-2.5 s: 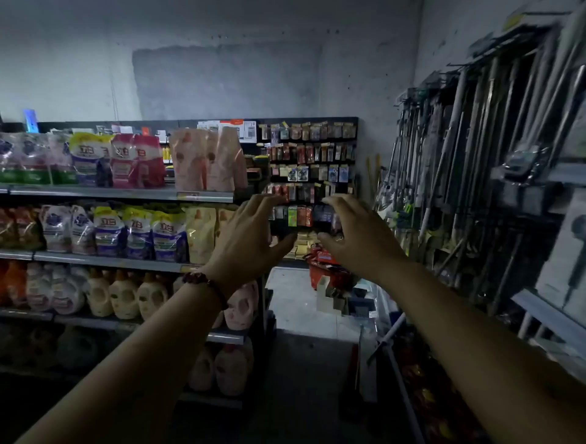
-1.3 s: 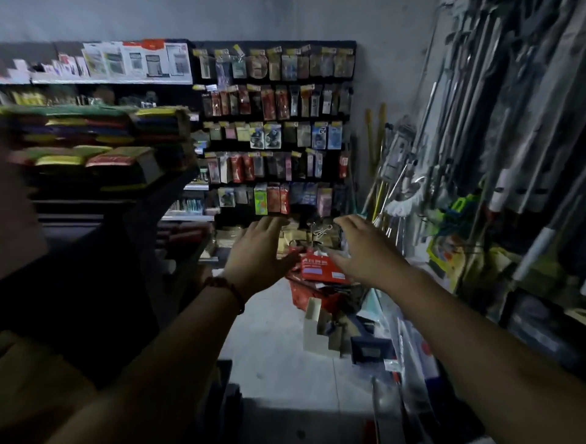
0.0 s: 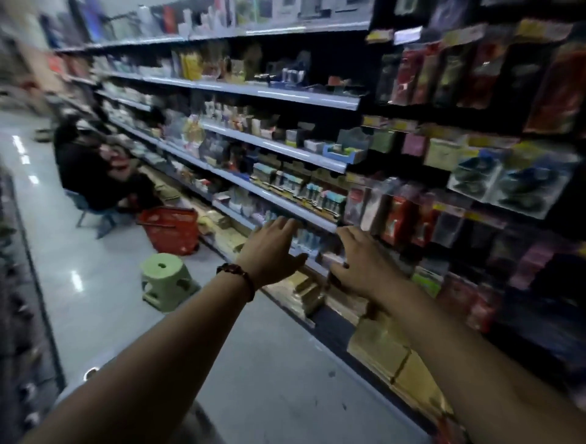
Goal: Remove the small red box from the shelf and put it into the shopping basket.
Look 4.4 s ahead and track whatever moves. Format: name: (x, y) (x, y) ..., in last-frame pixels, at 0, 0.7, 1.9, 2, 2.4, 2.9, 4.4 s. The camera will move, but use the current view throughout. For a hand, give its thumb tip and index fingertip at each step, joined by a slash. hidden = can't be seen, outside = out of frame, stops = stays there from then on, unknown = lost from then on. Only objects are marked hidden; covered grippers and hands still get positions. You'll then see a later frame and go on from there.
left hand: (308, 256)/(302, 224) (186, 176)/(177, 165) (145, 181)/(142, 179) (148, 183)/(145, 182) (157, 195)/(154, 195) (160, 228)/(157, 226) (155, 236)/(155, 239)
right hand: (327, 259)/(335, 228) (195, 173)/(197, 162) (156, 181)/(161, 179) (160, 184)/(165, 182) (165, 196)/(170, 195) (166, 229)/(172, 227) (168, 237)/(166, 229)

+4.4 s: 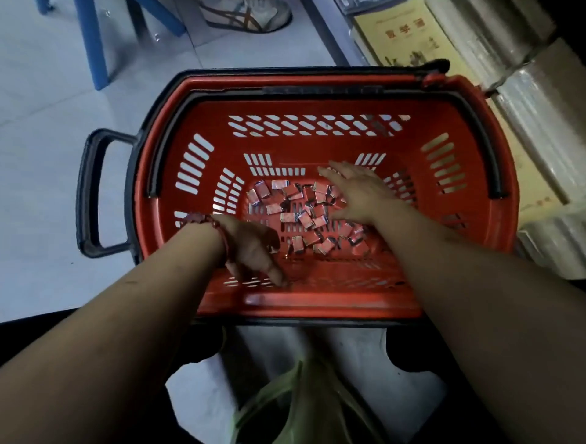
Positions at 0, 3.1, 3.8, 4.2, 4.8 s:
red plastic shopping basket: (320, 197) (303, 226) stops
left hand: (283, 287)/(279, 251) (287, 187)/(303, 183) (300, 243)/(305, 213) (301, 237)/(313, 216) (303, 229)/(314, 215)
right hand: (329, 217)/(322, 165) (328, 190)/(326, 194) (319, 222)/(319, 214) (338, 250)/(311, 225) (334, 242)/(315, 219)

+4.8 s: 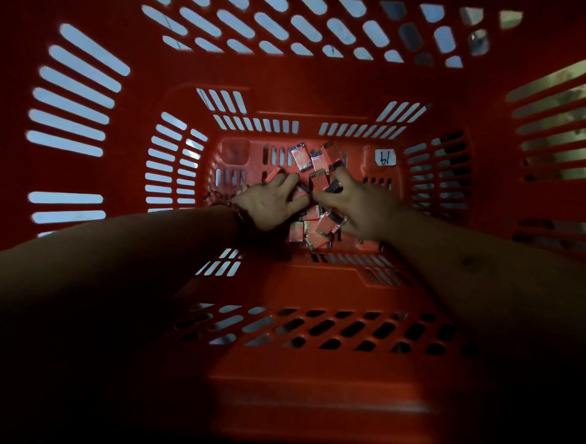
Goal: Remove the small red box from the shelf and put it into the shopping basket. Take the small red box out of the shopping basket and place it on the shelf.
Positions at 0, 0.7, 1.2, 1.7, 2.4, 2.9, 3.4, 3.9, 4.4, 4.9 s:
handful of small red boxes: hidden hidden hidden hidden (275, 193) (283, 179) (259, 159) (265, 161) (273, 110) hidden
handful of small red boxes: hidden hidden hidden hidden (330, 198) (335, 190) (333, 186) (333, 182) (500, 142) hidden
left hand: (299, 209)/(314, 187) (281, 219)/(315, 197) (280, 242)/(294, 176) (276, 234)/(275, 211) (287, 204)/(289, 180) (290, 190)/(291, 182) (272, 148)/(286, 147) (297, 123)/(289, 153) outside/(333, 71) unknown
right hand: (341, 224)/(315, 194) (335, 214)/(315, 193) (337, 215)/(313, 193) (335, 234)/(316, 198) (336, 222)/(312, 193) (325, 203)/(315, 179) (330, 187)/(299, 167) (307, 175)/(309, 166) (448, 95)/(460, 111) unknown

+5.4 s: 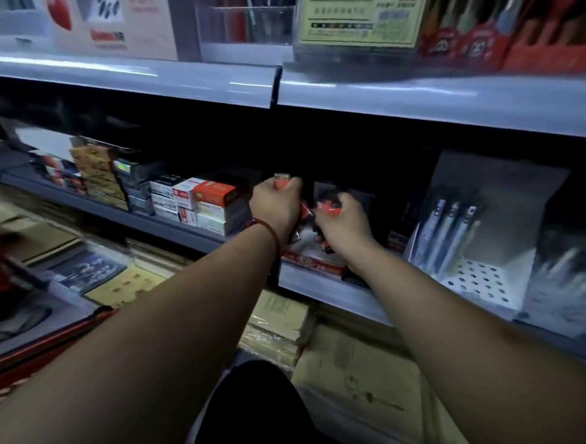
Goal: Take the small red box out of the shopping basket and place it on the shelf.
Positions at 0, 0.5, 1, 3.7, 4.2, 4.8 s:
handful of small red boxes: (293, 209) (310, 212) (305, 233) hidden hidden hidden
handful of small red boxes: (327, 215) (323, 231) (323, 232) hidden hidden hidden
left hand: (298, 178)/(296, 198) (315, 206)/(312, 212) (304, 208)/(307, 204) unknown
right hand: (313, 210)/(319, 204) (320, 234)/(323, 219) (316, 238)/(330, 219) unknown

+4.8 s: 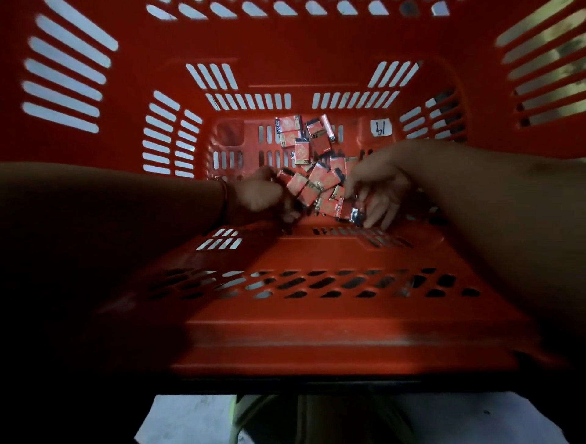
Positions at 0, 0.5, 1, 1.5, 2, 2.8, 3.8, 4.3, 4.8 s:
handful of small red boxes: hidden hidden hidden hidden hidden (343, 154) (347, 156) (368, 146) (368, 148)
left hand: (287, 207)/(290, 186) (293, 192)/(283, 160) (320, 226)/(350, 175) (299, 184)/(305, 136) (294, 187)/(294, 149) (294, 183)/(301, 143) (300, 182)/(306, 156) (297, 175)/(302, 143) (287, 141)/(278, 134)
right hand: (346, 206)/(358, 213) (335, 164)/(336, 168) (352, 207)/(322, 138) (331, 194)/(325, 127) (337, 200)/(331, 140) (338, 188)/(316, 136) (353, 185)/(338, 161) (367, 151)/(356, 133) (358, 144)/(353, 145)

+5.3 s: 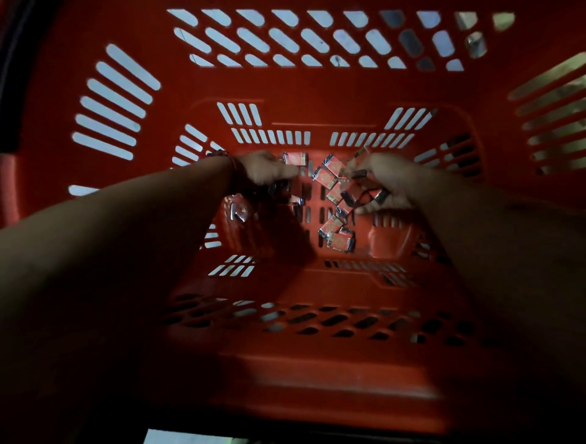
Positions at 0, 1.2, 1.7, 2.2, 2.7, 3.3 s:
handful of small red boxes: (273, 188) (299, 69) hidden hidden hidden hidden
handful of small red boxes: (362, 186) (555, 140) hidden hidden hidden hidden
left hand: (299, 170)/(292, 179) (333, 124)/(296, 108) unknown
right hand: (349, 172)/(343, 176) (551, 141)/(563, 132) unknown

